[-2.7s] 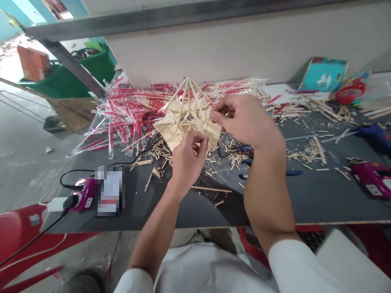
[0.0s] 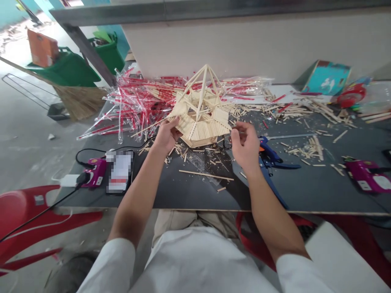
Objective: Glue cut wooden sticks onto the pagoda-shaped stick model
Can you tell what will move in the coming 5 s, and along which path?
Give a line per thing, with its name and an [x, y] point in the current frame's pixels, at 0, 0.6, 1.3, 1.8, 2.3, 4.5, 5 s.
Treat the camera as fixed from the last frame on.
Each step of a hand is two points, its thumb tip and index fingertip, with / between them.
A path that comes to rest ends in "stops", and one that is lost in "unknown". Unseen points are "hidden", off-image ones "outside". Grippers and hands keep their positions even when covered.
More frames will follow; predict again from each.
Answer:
clear plastic ruler: [206, 164] [206, 164] [206, 164] [206, 164] [198, 165] [206, 147] [204, 148]
left hand: [180, 118]/[179, 118] [174, 115]/[179, 114] [173, 127]/[168, 125] [192, 152]/[183, 147] [183, 154]/[172, 155] unknown
right hand: [233, 130]/[235, 125] [225, 135]/[226, 131] [220, 150]/[225, 154] [209, 175]/[211, 176] [219, 174]/[219, 179] [234, 144]/[236, 142] [233, 144]/[235, 142]

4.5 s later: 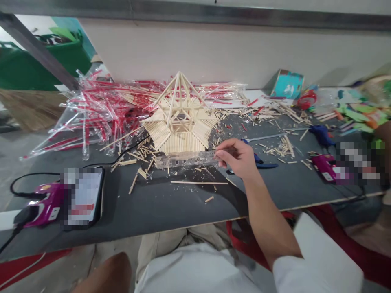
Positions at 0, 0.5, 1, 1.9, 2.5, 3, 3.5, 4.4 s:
clear plastic ruler: [188, 160] [186, 160] [199, 143] [198, 128] [208, 123] [208, 126] [208, 124] [203, 125]
right hand: [218, 153]/[219, 151] [216, 153]/[218, 151] [222, 138]/[225, 136] [225, 126]/[232, 125] [227, 124]/[235, 121] [224, 129]/[229, 126] [221, 127]/[226, 128] [220, 126]/[226, 126]

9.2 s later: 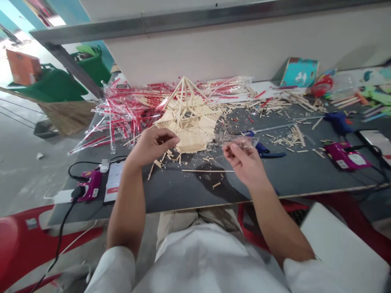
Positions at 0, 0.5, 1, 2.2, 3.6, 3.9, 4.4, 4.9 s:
clear plastic ruler: [215, 142] [195, 199] [222, 186] [205, 169] [211, 182] [210, 176] [209, 175] [204, 172]
thin wooden stick: hidden hidden hidden [169, 153] [200, 164] [198, 163] [191, 160] [191, 158]
left hand: [179, 142]/[177, 144] [167, 188]/[168, 190] unknown
right hand: [231, 148]/[233, 147] [226, 212]/[225, 207] [244, 203]/[244, 198] [230, 184]/[230, 181] [201, 165]/[204, 167] [198, 170]/[203, 173] [199, 168]/[204, 170] [199, 164]/[203, 166]

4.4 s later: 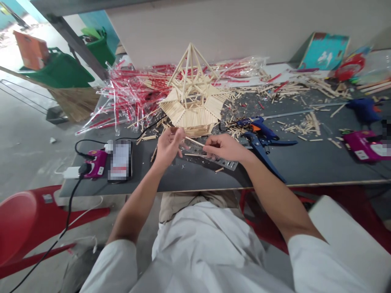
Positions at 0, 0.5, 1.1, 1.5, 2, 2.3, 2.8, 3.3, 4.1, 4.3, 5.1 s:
clear plastic ruler: [213, 157] [207, 155] [208, 157] [209, 156] [210, 155] [209, 155] [204, 154] [195, 150] [192, 148] stops
left hand: [182, 130]/[183, 132] [193, 138]/[192, 140] [193, 137]/[193, 144] [193, 137]/[194, 143] [193, 137]/[194, 143] [192, 136]/[194, 142] [188, 133]/[190, 140] [187, 133]/[188, 140] [186, 133]/[187, 143] stops
right hand: [202, 150]/[207, 152] [202, 147]/[206, 150] [202, 145]/[206, 151] [202, 146]/[208, 151] [203, 145]/[208, 151] [203, 146]/[201, 147] [198, 144]/[198, 142] [196, 142]/[198, 143] stops

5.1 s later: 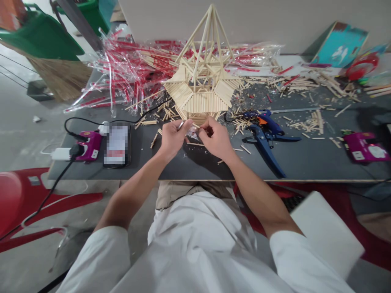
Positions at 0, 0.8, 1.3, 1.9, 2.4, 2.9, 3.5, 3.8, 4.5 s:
left hand: [193, 120]/[192, 131] [193, 119]/[192, 131] [193, 120]/[195, 128] [194, 121]/[192, 133] [194, 121]/[193, 132] [196, 122]/[195, 129] [197, 130]/[197, 131] [197, 132]/[200, 131] [193, 132]/[197, 131]

